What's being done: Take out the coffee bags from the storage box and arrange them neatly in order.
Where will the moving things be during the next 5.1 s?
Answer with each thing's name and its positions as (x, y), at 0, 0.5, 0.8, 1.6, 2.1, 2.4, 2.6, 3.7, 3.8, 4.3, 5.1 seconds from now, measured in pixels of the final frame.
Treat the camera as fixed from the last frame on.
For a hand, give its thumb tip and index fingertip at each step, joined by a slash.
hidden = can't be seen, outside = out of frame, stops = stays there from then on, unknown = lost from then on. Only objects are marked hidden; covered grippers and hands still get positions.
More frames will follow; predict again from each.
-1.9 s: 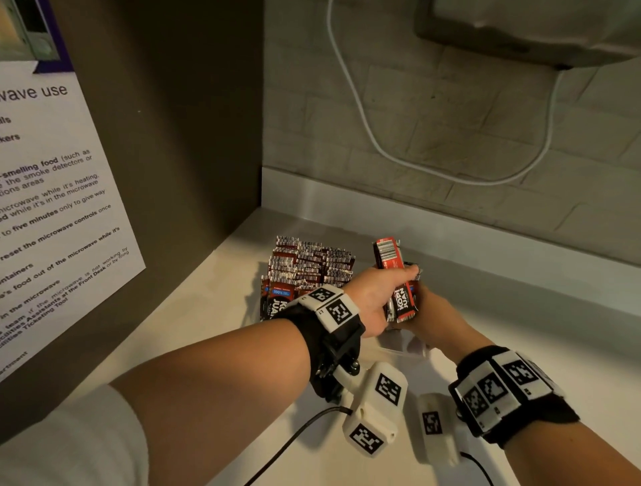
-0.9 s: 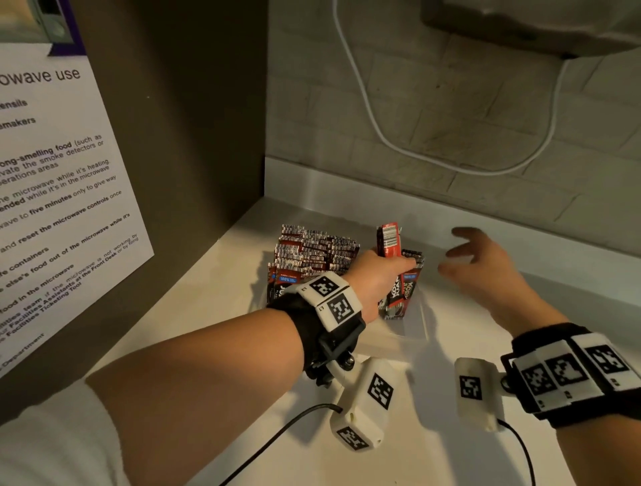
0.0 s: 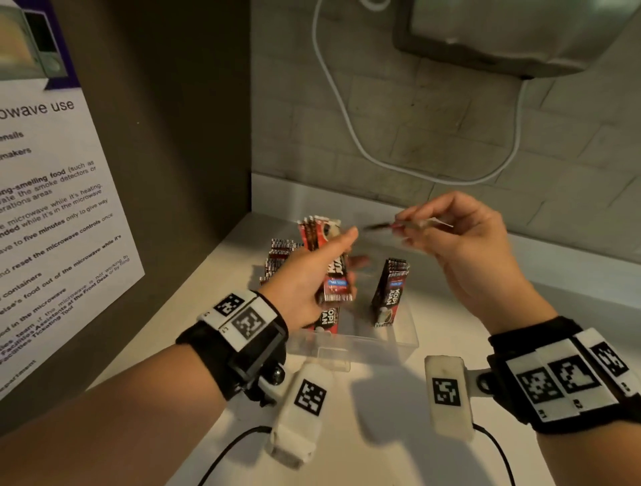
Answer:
handful of red coffee sachets: (327, 258) (323, 237) (343, 251) (387, 283) (389, 282) (379, 276) (374, 270) (340, 275) (336, 280) (327, 286) (339, 299)
red and black coffee sachet: (401, 224) (375, 267) (400, 274) (404, 291) (400, 292) (398, 293) (398, 293) hidden hidden hidden hidden
red and black coffee sachet: hidden hidden hidden hidden hidden hidden hidden (391, 283) (402, 285) (393, 304) (386, 313)
left hand: (364, 235)/(360, 246) (363, 249)/(351, 233) (377, 244)/(369, 245) (412, 273)/(410, 277) (415, 275)/(413, 274) (408, 269)/(405, 269) (392, 255)/(396, 268) (373, 272)/(369, 270) (368, 275)/(363, 275) (358, 280)/(353, 278) (374, 295)/(374, 284)
right hand: (400, 235)/(418, 218) (383, 261)/(382, 235) (406, 265)/(417, 258) (399, 303)/(409, 289) (395, 296)/(395, 284) (387, 311)/(411, 271) (417, 266)/(433, 248) (396, 272)/(393, 267) (411, 278)/(411, 270) (400, 298)/(399, 291) (368, 277)/(368, 276)

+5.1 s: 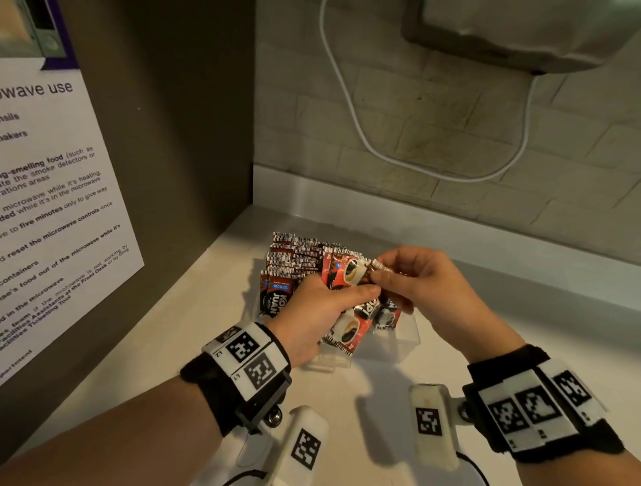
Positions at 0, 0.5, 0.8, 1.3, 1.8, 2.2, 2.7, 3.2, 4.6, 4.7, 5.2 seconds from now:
handful of red coffee sachets: (342, 295) (338, 300) (326, 295) (328, 298) (333, 299) (339, 303) (334, 297) (350, 286) (332, 293) (333, 293) (329, 302)
red and black coffee sachet: (359, 313) (397, 269) (402, 297) (394, 305) (391, 307) (391, 307) (391, 307) hidden hidden hidden hidden
red and black coffee sachet: hidden hidden hidden hidden (339, 303) (354, 312) (374, 286) (382, 313) (393, 307) stops
red and black coffee sachet: hidden hidden hidden hidden hidden hidden hidden hidden (347, 295) (353, 299) (407, 267)
left hand: (377, 291)/(378, 280) (378, 304)/(370, 299) (342, 274)/(354, 286) (345, 278)/(355, 290) (359, 280)/(356, 288) (376, 308)/(370, 301) (373, 309)/(366, 296) (383, 292)/(377, 287) (353, 275)/(356, 274) (362, 279)/(362, 278) (346, 271)/(353, 294)
right hand: (371, 273)/(372, 272) (418, 257)/(417, 252) (420, 275)/(416, 274) (407, 293)/(406, 284) (403, 269)/(414, 261) (383, 273)/(383, 277) (404, 273)/(407, 275) (380, 297)/(382, 285) (409, 254)/(415, 253) (390, 256)/(392, 253) (428, 252)/(432, 245)

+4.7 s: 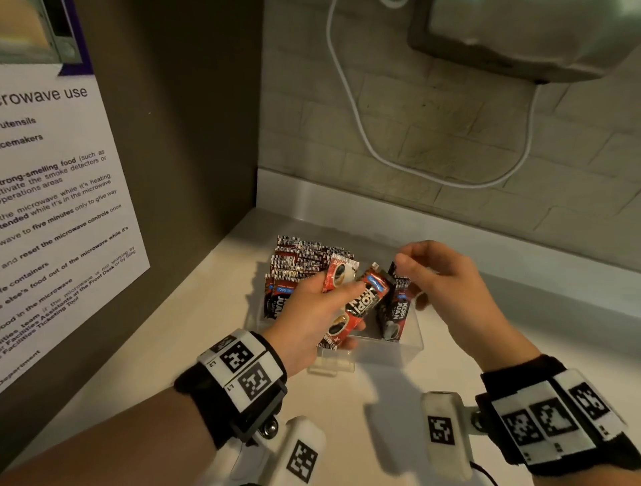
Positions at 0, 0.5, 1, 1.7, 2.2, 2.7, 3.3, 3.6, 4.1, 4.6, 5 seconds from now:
handful of red coffee sachets: (338, 298) (333, 306) (323, 303) hidden hidden hidden hidden hidden hidden hidden hidden
red and black coffee sachet: (358, 304) (412, 272) (403, 314) hidden hidden hidden hidden hidden hidden hidden hidden
red and black coffee sachet: hidden hidden hidden (380, 333) (421, 299) (409, 313) (413, 311) (411, 310) (412, 311) (411, 313) (399, 319)
left hand: (367, 284)/(367, 282) (351, 275)/(358, 299) (325, 256)/(352, 291) (369, 353)/(386, 326) (382, 244)/(380, 260) (424, 241)/(400, 272) (424, 244)/(398, 270) (421, 243)/(401, 267) (417, 246)/(397, 268) (420, 244)/(395, 265) (424, 236)/(407, 253)
right hand: (395, 261)/(397, 258) (432, 257)/(436, 251) (409, 301)/(409, 295) (378, 297)/(379, 273) (427, 309)/(438, 305) (404, 324)/(414, 323) (377, 333)/(392, 302) (379, 328)/(398, 285) (381, 332)/(395, 298) (387, 331)/(397, 295) (406, 295)/(439, 256)

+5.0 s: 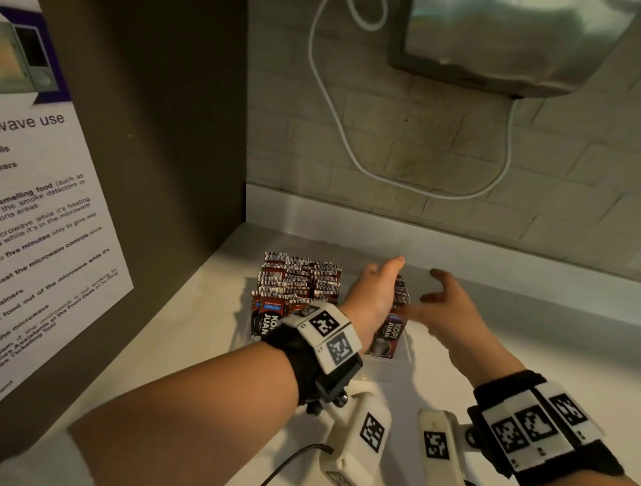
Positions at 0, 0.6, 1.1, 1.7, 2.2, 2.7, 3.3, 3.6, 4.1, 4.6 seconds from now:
small stack of coffee sachets: (325, 310) (326, 313) (324, 314) (328, 318) (329, 318) (360, 317) (400, 335) (401, 337) (402, 337) (404, 331)
left hand: (409, 250)/(394, 266) (302, 316)/(313, 290) (303, 303)/(312, 288) (294, 302)/(302, 295) (292, 301)/(305, 289) (336, 274)/(340, 258) (382, 264)/(408, 304) (390, 255)/(420, 299) (392, 252)/(408, 292) (398, 257)/(411, 294)
right hand: (394, 308)/(426, 268) (326, 317)/(319, 276) (318, 316)/(312, 278) (329, 320)/(317, 297) (323, 321)/(314, 300) (367, 308)/(357, 292) (401, 344)/(388, 323) (389, 354)/(412, 295) (399, 347)/(427, 293) (391, 356)/(377, 313)

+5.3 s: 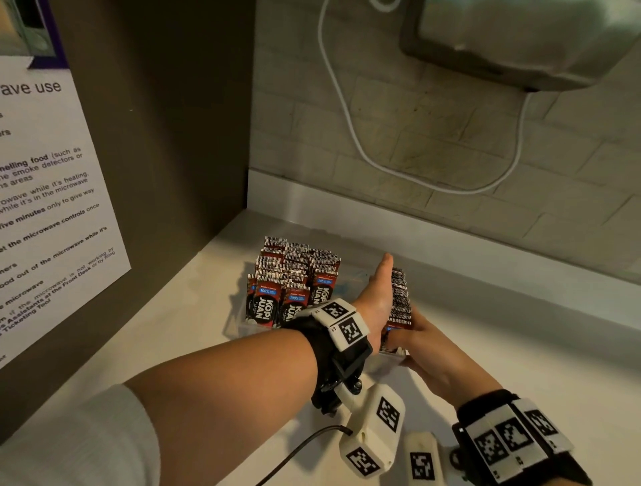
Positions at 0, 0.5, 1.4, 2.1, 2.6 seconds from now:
thick stack of coffee sachets: (324, 277) (324, 277) (330, 275) (337, 283) (343, 282)
left hand: (399, 255)/(408, 292) (321, 193)/(333, 207) (326, 193)/(322, 224) (341, 198)/(339, 227) (334, 218)/(333, 242)
right hand: (385, 346)/(373, 301) (413, 266)/(416, 248) (314, 301)/(323, 274) (323, 304)/(329, 271) (326, 290)/(340, 267)

